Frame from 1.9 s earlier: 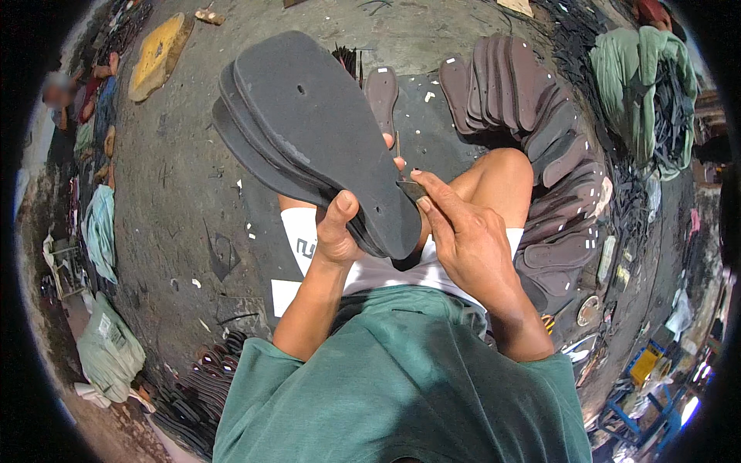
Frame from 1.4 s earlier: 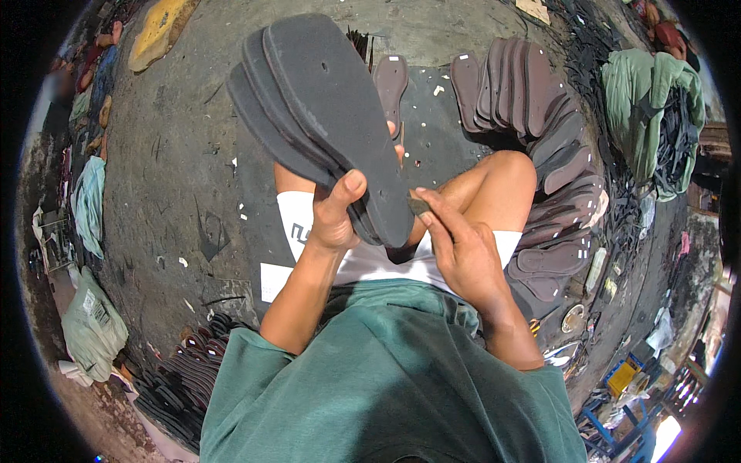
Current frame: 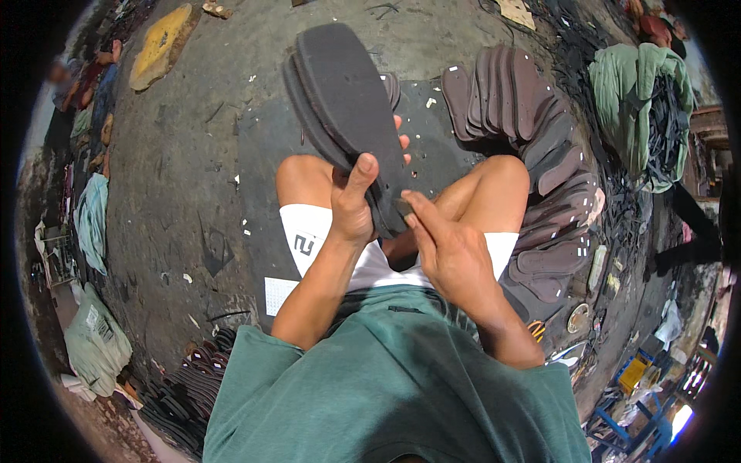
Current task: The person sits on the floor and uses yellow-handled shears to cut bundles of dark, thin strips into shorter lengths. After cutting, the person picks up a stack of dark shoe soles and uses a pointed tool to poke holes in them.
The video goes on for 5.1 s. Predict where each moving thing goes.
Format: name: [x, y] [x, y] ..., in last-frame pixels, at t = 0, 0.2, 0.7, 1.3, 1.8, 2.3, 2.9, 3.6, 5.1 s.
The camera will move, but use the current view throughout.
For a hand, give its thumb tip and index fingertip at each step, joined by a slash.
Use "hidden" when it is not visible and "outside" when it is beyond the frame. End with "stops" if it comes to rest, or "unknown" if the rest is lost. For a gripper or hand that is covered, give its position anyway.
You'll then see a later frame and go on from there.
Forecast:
small metal blade: [403, 207] [409, 208] [418, 186] [431, 176] [449, 167] [394, 180] [419, 172] [418, 182] [541, 180]
stack of dark shoe soles: [350, 125] [342, 131] [352, 131] [350, 133] [355, 102] [352, 114] [346, 119] [360, 113] [372, 106]
stack of dark shoe soles: [501, 93] [501, 93] [501, 93] [501, 93] [501, 93] [501, 93] [501, 93] [501, 93] [526, 82]
left hand: [375, 154]/[385, 122] [347, 154]/[378, 120] [368, 174]/[388, 131] [353, 135]/[375, 127] [368, 102]/[355, 98] [323, 137]/[372, 95] [306, 151]/[365, 92] [326, 154]/[379, 96] [529, 104]/[495, 70]
right hand: [414, 223]/[409, 195] [427, 224]/[421, 192] [428, 202]/[424, 173] [441, 195]/[437, 171] [454, 182]/[449, 160] [406, 195]/[400, 168] [437, 199]/[432, 162] [431, 206]/[425, 171] [545, 189]/[543, 177]

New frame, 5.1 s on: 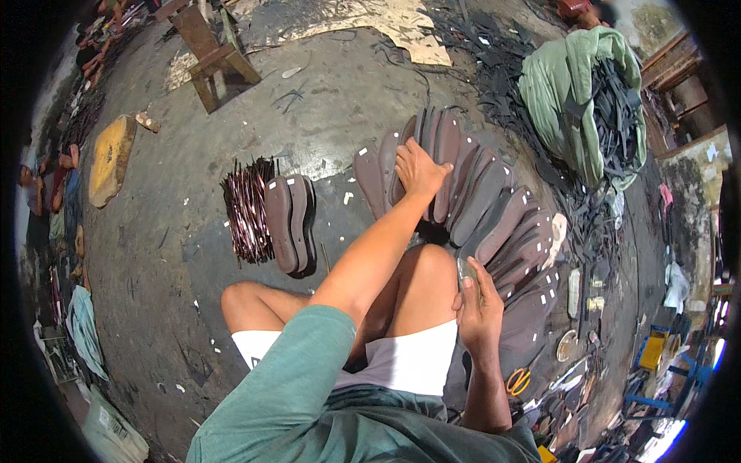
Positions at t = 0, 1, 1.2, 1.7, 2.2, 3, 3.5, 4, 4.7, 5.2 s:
small metal blade: [464, 270] [367, 302] [372, 315] [338, 318] [257, 374] [296, 383] [303, 363] [369, 294] [277, 342] [284, 359]
stack of dark shoe soles: [431, 156] [211, 344] [209, 343] [214, 341] [155, 388] [166, 405] [182, 385] [245, 245] [172, 374] [173, 394]
left hand: [449, 167]/[405, 142] [224, 329]/[213, 312] [231, 326]/[205, 309] [245, 337]/[203, 311] [202, 358]/[213, 314] [227, 371]/[232, 324] [251, 368]/[266, 324] [286, 232]/[241, 206] [237, 336]/[254, 273] [251, 361]/[258, 288]
right hand: [468, 281]/[468, 264] [373, 314]/[370, 288] [372, 325]/[369, 300] [344, 333]/[341, 309] [277, 382]/[259, 361] [315, 399]/[294, 373] [322, 375]/[304, 350] [378, 311]/[377, 280] [292, 357]/[280, 330] [301, 376]/[288, 350]

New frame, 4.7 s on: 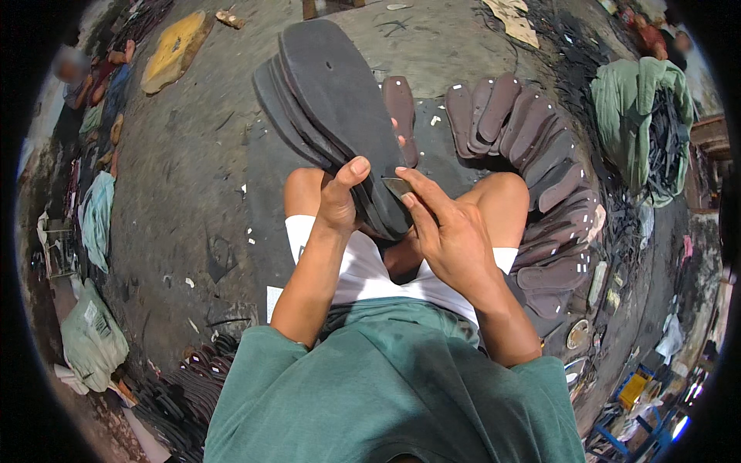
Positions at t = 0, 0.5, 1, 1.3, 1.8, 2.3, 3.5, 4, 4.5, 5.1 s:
small metal blade: [397, 186] [402, 204] [426, 190] [424, 189] [422, 206] [471, 171] [405, 213] [430, 178] [438, 196] [477, 129]
stack of dark shoe soles: [336, 125] [341, 125] [332, 135] [335, 134] [344, 132] [372, 111] [345, 126] [350, 119] [370, 111] [396, 148]
left hand: [365, 162]/[383, 122] [377, 188]/[392, 131] [343, 189]/[370, 123] [350, 191]/[379, 126] [369, 191]/[391, 134] [391, 120]/[350, 97] [357, 156]/[384, 114] [324, 150]/[374, 92] [366, 145]/[400, 99] [365, 132]/[418, 132]
right hand: [409, 204]/[404, 175] [415, 226]/[410, 194] [438, 221]/[437, 179] [437, 214]/[435, 175] [433, 225]/[430, 191] [477, 190]/[475, 166] [416, 231]/[415, 199] [441, 203]/[444, 165] [447, 213]/[447, 184] [484, 147]/[490, 116]

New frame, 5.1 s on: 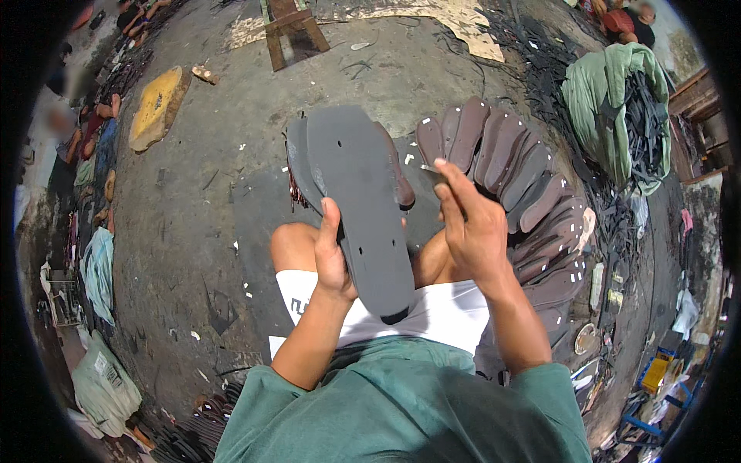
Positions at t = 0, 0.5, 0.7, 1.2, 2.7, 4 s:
small metal blade: [432, 174] [458, 210] [402, 225] [371, 244] [379, 247] [384, 224]
stack of dark shoe soles: [357, 206] [346, 155] [335, 171] [313, 174] [350, 163] [296, 175]
left hand: [324, 196]/[377, 185] [359, 150]/[341, 141] [313, 168]/[347, 157] [286, 211]/[335, 149] [341, 257]/[372, 164] [256, 235]/[317, 144]
right hand: [441, 191]/[443, 158] [456, 225]/[456, 200] [416, 238]/[410, 216] [384, 259]/[377, 228] [390, 271]/[386, 243] [401, 247]/[394, 217]

